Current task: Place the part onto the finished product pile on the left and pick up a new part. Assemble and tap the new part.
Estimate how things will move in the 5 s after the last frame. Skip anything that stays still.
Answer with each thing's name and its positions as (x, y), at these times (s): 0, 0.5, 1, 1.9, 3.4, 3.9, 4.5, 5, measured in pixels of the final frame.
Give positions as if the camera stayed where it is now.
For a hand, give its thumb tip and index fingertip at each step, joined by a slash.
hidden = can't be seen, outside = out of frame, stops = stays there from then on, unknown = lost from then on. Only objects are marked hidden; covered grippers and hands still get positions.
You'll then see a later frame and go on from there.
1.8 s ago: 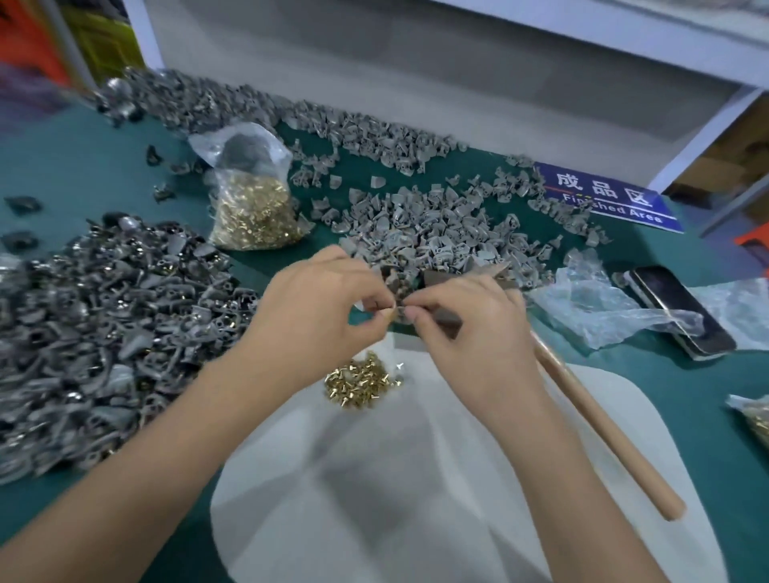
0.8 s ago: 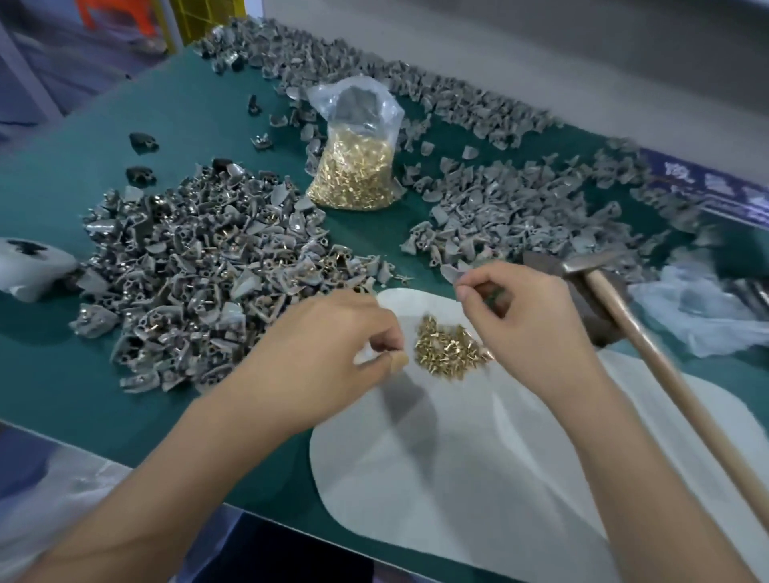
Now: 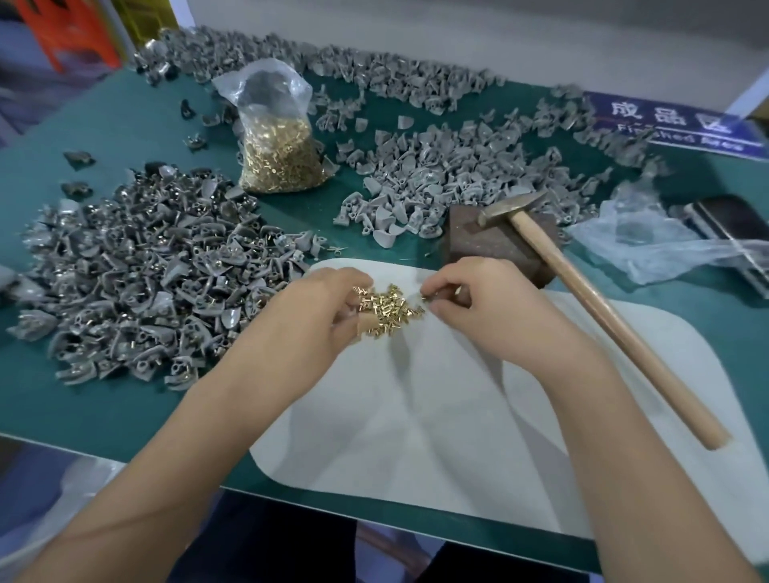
small grey plastic part: hidden hidden hidden (416, 204) (474, 231) stops
left hand: (371, 318)/(372, 281) (403, 322)/(402, 285) (406, 287)/(411, 259) (418, 205)/(407, 208) (471, 234)/(473, 226) (468, 236)/(470, 227) stops
right hand: (436, 300)/(421, 296) (421, 304)/(414, 303) (441, 282)/(437, 280) (496, 224)/(491, 215) (480, 224)/(477, 231) (479, 229)/(475, 233) (479, 228)/(473, 231) (477, 233)/(479, 232)

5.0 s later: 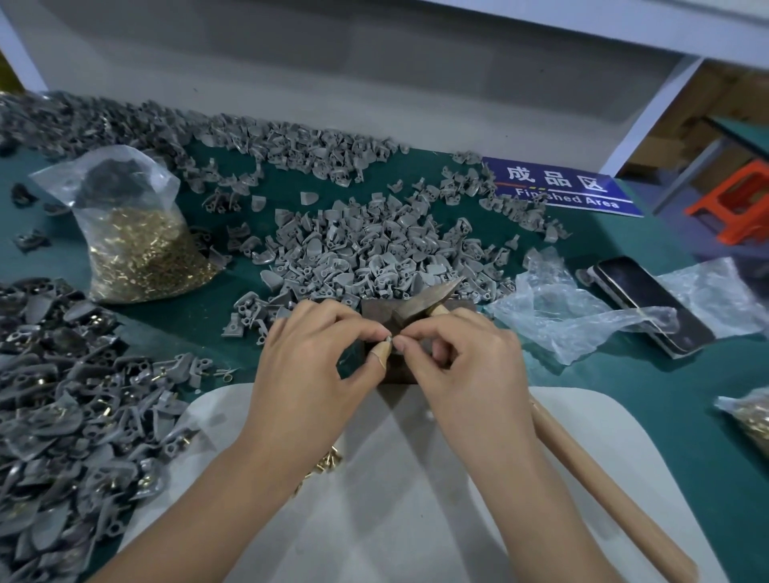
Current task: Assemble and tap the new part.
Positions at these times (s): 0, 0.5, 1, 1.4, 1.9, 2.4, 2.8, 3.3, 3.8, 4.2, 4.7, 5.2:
wooden-handled hammer: (553, 433) (553, 433) (553, 433) (553, 433) (553, 433) (553, 433) (553, 433) (553, 433) (553, 433) (564, 425) (576, 407) (574, 437)
left hand: (386, 349)/(388, 338) (384, 347)/(386, 337) (383, 344)/(385, 335) (385, 344)/(387, 334) (385, 344)/(389, 336) (385, 343)/(387, 337) (385, 343)/(387, 335) (388, 346)/(392, 331) (390, 344)/(390, 333) (388, 342)/(388, 326) (379, 338)/(381, 330) (378, 338)/(377, 325)
right hand: (395, 342)/(396, 344) (392, 335)/(391, 345) (397, 340)/(392, 339) (394, 336)/(391, 345) (399, 339)/(394, 352) (397, 339)/(393, 354) (403, 343)/(400, 357) (397, 341)/(397, 354) (400, 342)/(398, 353) (442, 335)/(451, 310) (486, 310)/(499, 291) (452, 325)/(445, 295)

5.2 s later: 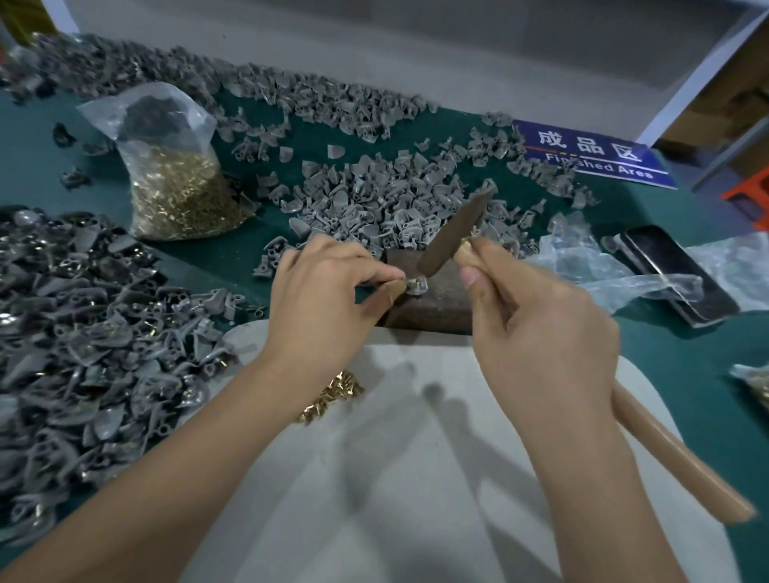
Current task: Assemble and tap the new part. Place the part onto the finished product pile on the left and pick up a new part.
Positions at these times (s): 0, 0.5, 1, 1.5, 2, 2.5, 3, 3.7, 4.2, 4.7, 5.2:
wooden-handled hammer: (589, 375) (586, 373) (587, 374) (589, 378) (588, 390) (585, 390) (577, 389) (558, 385) (556, 378) stops
small grey plastic part: (415, 285) (415, 285) (415, 284) (413, 285) (411, 286) (409, 285) (408, 285) (403, 272) hidden hidden hidden
left hand: (403, 282)/(402, 271) (402, 282)/(403, 273) (406, 281)/(404, 271) (403, 279)/(403, 272) (402, 280)/(401, 273) (400, 278)/(400, 274) (399, 280)/(399, 272) (390, 269)/(389, 272) (158, 338)/(158, 354) (305, 407)/(298, 366) (284, 405)/(278, 372)
right hand: (478, 268)/(473, 240) (474, 267)/(467, 243) (477, 266)/(474, 236) (480, 266)/(472, 238) (469, 271)/(468, 237) (468, 271)/(467, 239) (465, 275)/(460, 239) (462, 280)/(468, 270) (332, 335)/(329, 331) (350, 351)/(331, 314) (333, 356)/(316, 333)

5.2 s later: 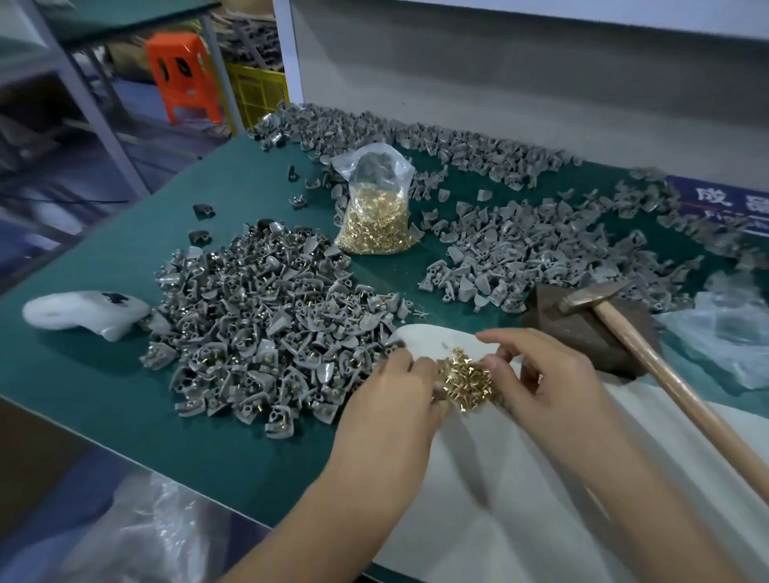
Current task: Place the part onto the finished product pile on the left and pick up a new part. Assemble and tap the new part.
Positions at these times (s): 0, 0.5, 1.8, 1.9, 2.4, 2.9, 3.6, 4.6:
small grey plastic part: hidden hidden hidden hidden (444, 272) (588, 314) (577, 321) (565, 324)
left hand: (449, 388)/(443, 363) (433, 382)/(431, 378) (456, 308)/(449, 297) (440, 298)/(434, 264) (445, 284)/(443, 268) (583, 312)/(580, 309) (578, 315)/(565, 312) (559, 318)/(559, 315)
right hand: (491, 359)/(480, 337) (477, 363)/(461, 356) (532, 359)/(535, 362) (550, 349)/(550, 356) (549, 341)/(552, 348) (630, 308)/(631, 315) (599, 314)/(596, 316) (577, 317)/(574, 333)

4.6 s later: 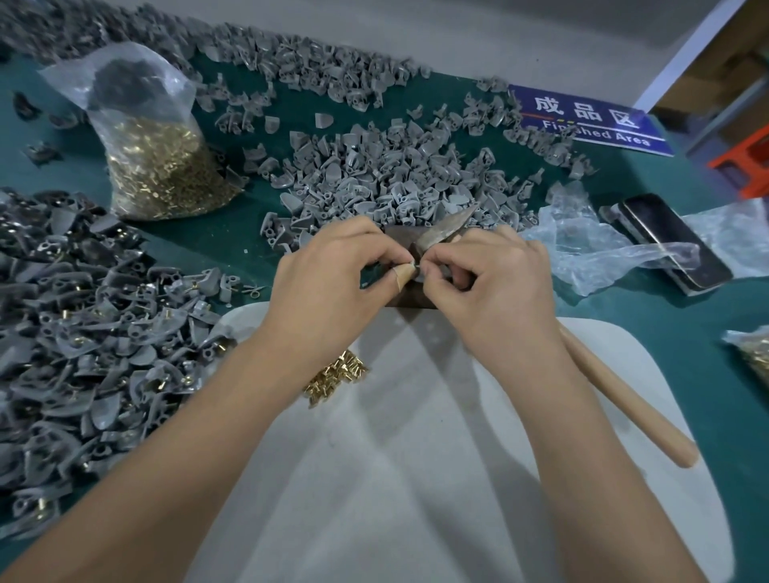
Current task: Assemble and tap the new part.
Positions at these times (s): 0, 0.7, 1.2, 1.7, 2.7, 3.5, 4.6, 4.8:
wooden-handled hammer: (565, 339) (565, 339) (570, 350) (593, 334) (585, 329) (593, 338) (601, 358) (599, 363)
left hand: (410, 266)/(410, 261) (406, 266)/(410, 257) (405, 261)/(405, 261) (412, 263)/(407, 262) (405, 260)/(400, 258) (405, 259)/(397, 258) (399, 255)/(395, 255) (398, 251)/(393, 253)
right hand: (428, 262)/(427, 281) (425, 263)/(438, 287) (466, 259)/(471, 248) (496, 240)/(500, 211) (488, 237)/(479, 196) (483, 240)/(477, 199) (479, 249)/(473, 218) (476, 251)/(471, 218)

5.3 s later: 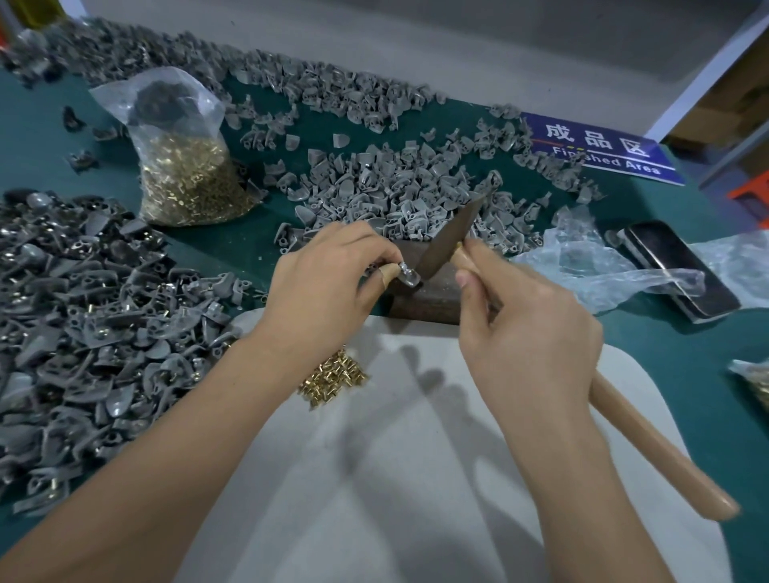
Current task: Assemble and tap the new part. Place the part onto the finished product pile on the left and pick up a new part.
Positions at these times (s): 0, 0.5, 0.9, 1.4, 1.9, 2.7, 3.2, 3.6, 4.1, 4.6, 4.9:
small grey plastic part: (408, 276) (405, 254) (411, 262) (355, 280) hidden hidden hidden hidden hidden hidden hidden
small grey plastic part: hidden hidden hidden hidden hidden hidden (333, 266) (336, 268) (337, 249) (398, 258) (404, 264)
left hand: (396, 260)/(397, 264) (388, 256)/(387, 264) (388, 260)/(389, 275) (340, 278)/(342, 290) (156, 337)/(148, 345) (284, 291)/(285, 293) (343, 272)/(340, 252) (340, 268)/(341, 258) (332, 254)/(342, 240) (384, 267)/(387, 256) (403, 279)/(413, 253)
right hand: (472, 270)/(464, 241) (507, 257)/(513, 236) (499, 267)/(494, 269) (372, 302)/(360, 266) (312, 333)/(299, 331) (323, 356)/(320, 350) (309, 384)/(315, 364) (311, 371)/(317, 371) (374, 317)/(371, 307) (412, 280)/(400, 263) (423, 272)/(413, 253)

